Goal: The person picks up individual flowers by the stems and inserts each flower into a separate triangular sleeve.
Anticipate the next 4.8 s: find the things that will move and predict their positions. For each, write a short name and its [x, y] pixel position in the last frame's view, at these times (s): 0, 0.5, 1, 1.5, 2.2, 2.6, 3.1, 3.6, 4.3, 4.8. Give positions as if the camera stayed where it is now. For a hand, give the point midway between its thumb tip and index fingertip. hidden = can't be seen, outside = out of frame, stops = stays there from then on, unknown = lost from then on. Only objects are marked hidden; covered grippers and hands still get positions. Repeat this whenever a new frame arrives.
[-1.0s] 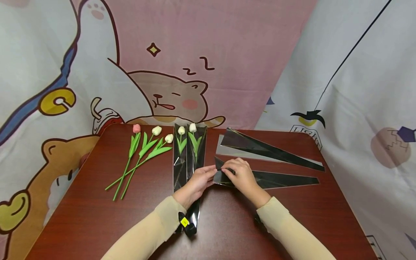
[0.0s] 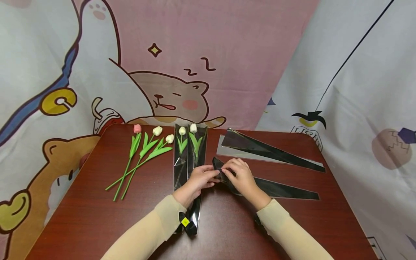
pink tulip: [130, 159] [130, 159] [130, 159] [130, 159] [130, 159] [130, 159] [130, 159] [128, 155] [114, 130] [124, 142]
black triangular flower sleeve: [266, 187] [262, 178] [263, 178] [264, 179] [266, 181] [268, 182] stops
left hand: [220, 170] [216, 177] [215, 170] [213, 172] [183, 159] [140, 157] [128, 170] [123, 166] [134, 147] [151, 147]
right hand: [224, 171] [224, 170] [225, 170] [225, 170] [226, 170] [228, 170] [229, 171] [230, 171] [230, 167] [231, 166]

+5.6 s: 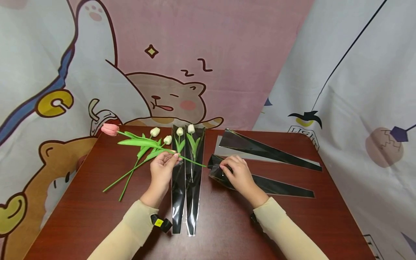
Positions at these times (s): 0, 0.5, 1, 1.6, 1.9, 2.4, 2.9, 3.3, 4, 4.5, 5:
pink tulip: [155, 146] [168, 149] [174, 151] [181, 151] [180, 151] [188, 155] [187, 155] [193, 159] [197, 161] [200, 158] [204, 159]
black triangular flower sleeve: [263, 183] [259, 184] [257, 184] stops
left hand: [178, 155] [189, 158] [195, 161] [197, 158] [195, 156] [201, 161] [197, 159] [201, 162] [202, 165] [197, 162] [182, 150]
right hand: [222, 167] [218, 167] [215, 166] stops

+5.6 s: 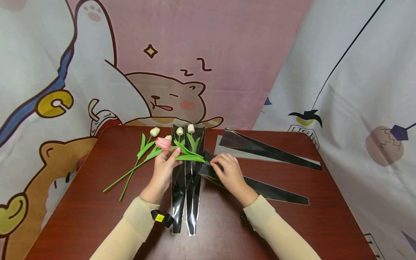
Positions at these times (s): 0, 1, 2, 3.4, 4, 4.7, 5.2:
pink tulip: [204, 161] [206, 161] [210, 167] [213, 170] [214, 169] [208, 163] [204, 163]
left hand: [181, 150] [181, 150] [193, 156] [187, 156] [193, 155] [193, 156] [199, 160]

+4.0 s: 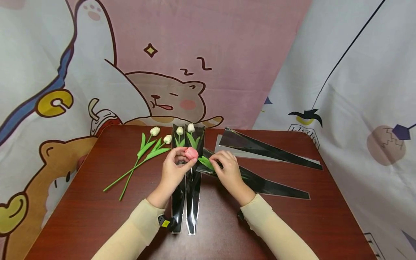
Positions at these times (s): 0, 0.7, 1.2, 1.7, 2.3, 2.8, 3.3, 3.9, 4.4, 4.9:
pink tulip: [214, 168] [208, 162] [204, 163] [207, 166] [207, 166] [205, 161] [224, 171] [210, 158] [208, 150] [207, 157]
black triangular flower sleeve: hidden hidden hidden hidden hidden [252, 183] [226, 177] [212, 170] [208, 178] [207, 182]
left hand: [193, 154] [193, 155] [199, 160] [201, 162] [196, 167] [202, 168] [186, 160] [205, 166] [202, 159] [200, 158]
right hand: [211, 160] [210, 160] [209, 160] [209, 161] [211, 159] [209, 161] [232, 164] [223, 163] [220, 162] [216, 166]

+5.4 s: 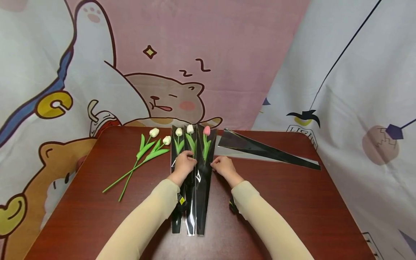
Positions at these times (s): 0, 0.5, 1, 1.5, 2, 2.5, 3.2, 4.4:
gray translucent triangular flower sleeve: [255, 157] [255, 157] [256, 158] [262, 161] [263, 164] [265, 166] stops
black triangular flower sleeve: [266, 151] [266, 151] [266, 151] [267, 153] [268, 154] [268, 156] [266, 161] [268, 156]
left hand: [197, 157] [200, 163] [202, 163] [208, 166] [216, 171] [220, 173] [221, 164] [223, 165]
right hand: [214, 166] [216, 164] [235, 155] [243, 162] [237, 171] [236, 170] [235, 170] [226, 170]

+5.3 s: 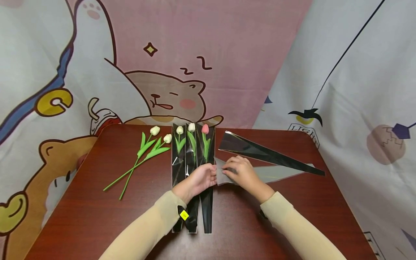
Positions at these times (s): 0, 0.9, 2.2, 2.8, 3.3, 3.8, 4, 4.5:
gray translucent triangular flower sleeve: [266, 173] [268, 184] [267, 188] [265, 186] [259, 178] stops
left hand: [221, 169] [220, 169] [217, 167] [218, 171] [214, 177] [213, 167] [211, 169] [211, 171]

